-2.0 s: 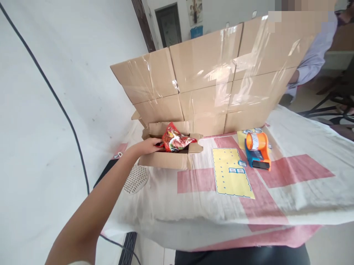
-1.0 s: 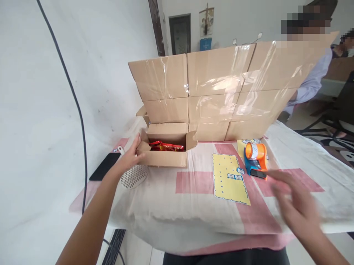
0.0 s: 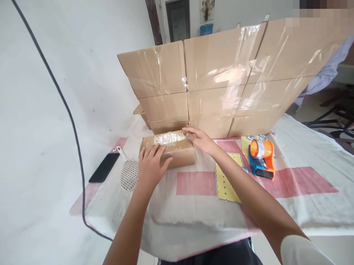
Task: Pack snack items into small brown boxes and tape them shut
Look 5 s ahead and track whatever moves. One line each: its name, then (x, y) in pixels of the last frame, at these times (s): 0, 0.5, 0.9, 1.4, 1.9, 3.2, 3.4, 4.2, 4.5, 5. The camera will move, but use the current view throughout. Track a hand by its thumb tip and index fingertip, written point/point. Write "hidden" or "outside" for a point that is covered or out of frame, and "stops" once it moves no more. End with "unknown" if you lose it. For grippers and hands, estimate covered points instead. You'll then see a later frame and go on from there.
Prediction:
orange and blue tape dispenser: (262, 158) (262, 158) (246, 158) (220, 152) (227, 146) (222, 155) (222, 155) (222, 155) (220, 157) (220, 152)
left hand: (170, 157)/(167, 146) (169, 157)/(162, 143) (213, 168)/(215, 167) (216, 164)/(215, 166) (216, 162)/(215, 163) (222, 158)/(213, 153) (225, 157)/(212, 153) (223, 161)/(213, 154) (221, 160)/(211, 153) (217, 159)/(207, 154)

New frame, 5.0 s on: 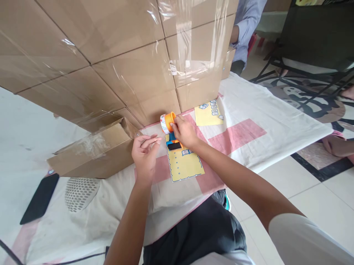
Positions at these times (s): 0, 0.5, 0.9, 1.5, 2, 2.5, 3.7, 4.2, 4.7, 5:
orange and blue tape dispenser: (171, 131) (172, 133) (172, 134) (173, 134) (175, 133) (180, 130) hidden (203, 113) (202, 111) (202, 110)
strip of clear tape: hidden hidden hidden hidden hidden hidden (207, 150) (195, 149) (188, 159) (187, 159)
left hand: (160, 141)/(149, 139) (168, 148)/(158, 152) (177, 154)/(169, 157) (181, 154)/(177, 156) (181, 153)/(181, 156) (192, 158)/(190, 162) (203, 174)/(206, 181) (191, 177)/(192, 180) (180, 186)/(175, 179) (179, 191)/(179, 196)
right hand: (172, 123)/(174, 127) (170, 124)/(176, 129) (170, 122)/(177, 128) (171, 122)/(178, 129) (174, 119)/(181, 127) (181, 114)/(188, 122) unknown

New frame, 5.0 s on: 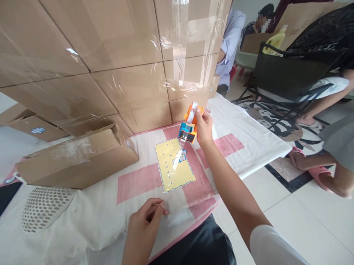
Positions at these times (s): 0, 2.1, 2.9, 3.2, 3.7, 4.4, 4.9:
long brown cardboard box: (79, 158) (79, 158) (79, 158) (79, 158) (79, 158) (89, 154) (93, 153)
strip of clear tape: (175, 168) hidden (120, 220) (94, 202) (64, 149) (88, 146) (91, 147)
left hand: (164, 201)/(164, 207) (143, 232)/(147, 234) (113, 241)/(118, 245) (95, 234)/(104, 237) (64, 169)/(59, 169) (82, 162)/(83, 177) (87, 166)/(88, 185)
right hand: (197, 108)/(195, 116) (201, 116)/(208, 122) (131, 198)/(142, 199) (106, 167)/(118, 171) (68, 124)/(73, 121) (84, 137)/(95, 140) (90, 133)/(92, 134)

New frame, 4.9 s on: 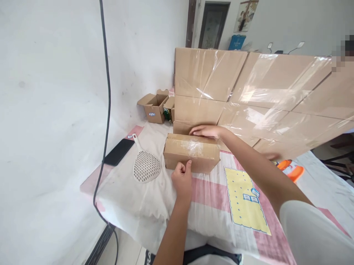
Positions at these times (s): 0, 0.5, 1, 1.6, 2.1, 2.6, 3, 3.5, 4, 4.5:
small blue and white sticker: hidden hidden (255, 193) (257, 199) (249, 202) (238, 196) (236, 195) (239, 196) (243, 188) (243, 187)
left hand: (189, 161)/(183, 175) (200, 169)/(198, 155) (244, 213)/(242, 195) (239, 208)/(238, 198) (243, 203)/(243, 200) (232, 193)/(234, 192) (230, 192)/(231, 193) (233, 194)/(235, 198) (242, 201)/(245, 205) (230, 193)/(228, 191)
right hand: (193, 137)/(190, 137) (245, 166)/(240, 158) (256, 199)/(252, 187) (258, 199)/(254, 196) (256, 199)/(250, 193) (239, 193)/(238, 199) (237, 191)/(239, 198) (238, 190)/(243, 197) (244, 183)/(247, 192) (241, 186)/(241, 188)

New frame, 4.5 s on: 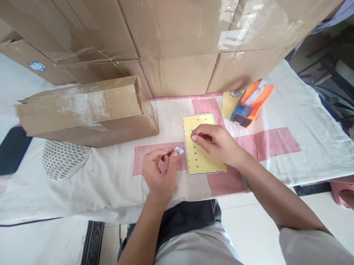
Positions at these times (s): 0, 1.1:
long brown cardboard box: (90, 113) (99, 119)
left hand: (174, 153)/(169, 152) (79, 134)/(43, 123)

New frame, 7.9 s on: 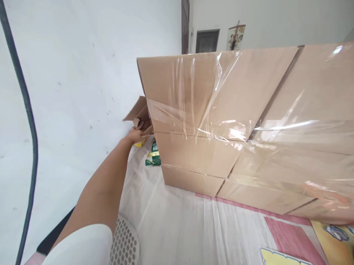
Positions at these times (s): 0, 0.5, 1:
small open brown box with blue sticker: hidden (136, 121) (74, 217)
yellow snack packet: hidden (134, 144) outside

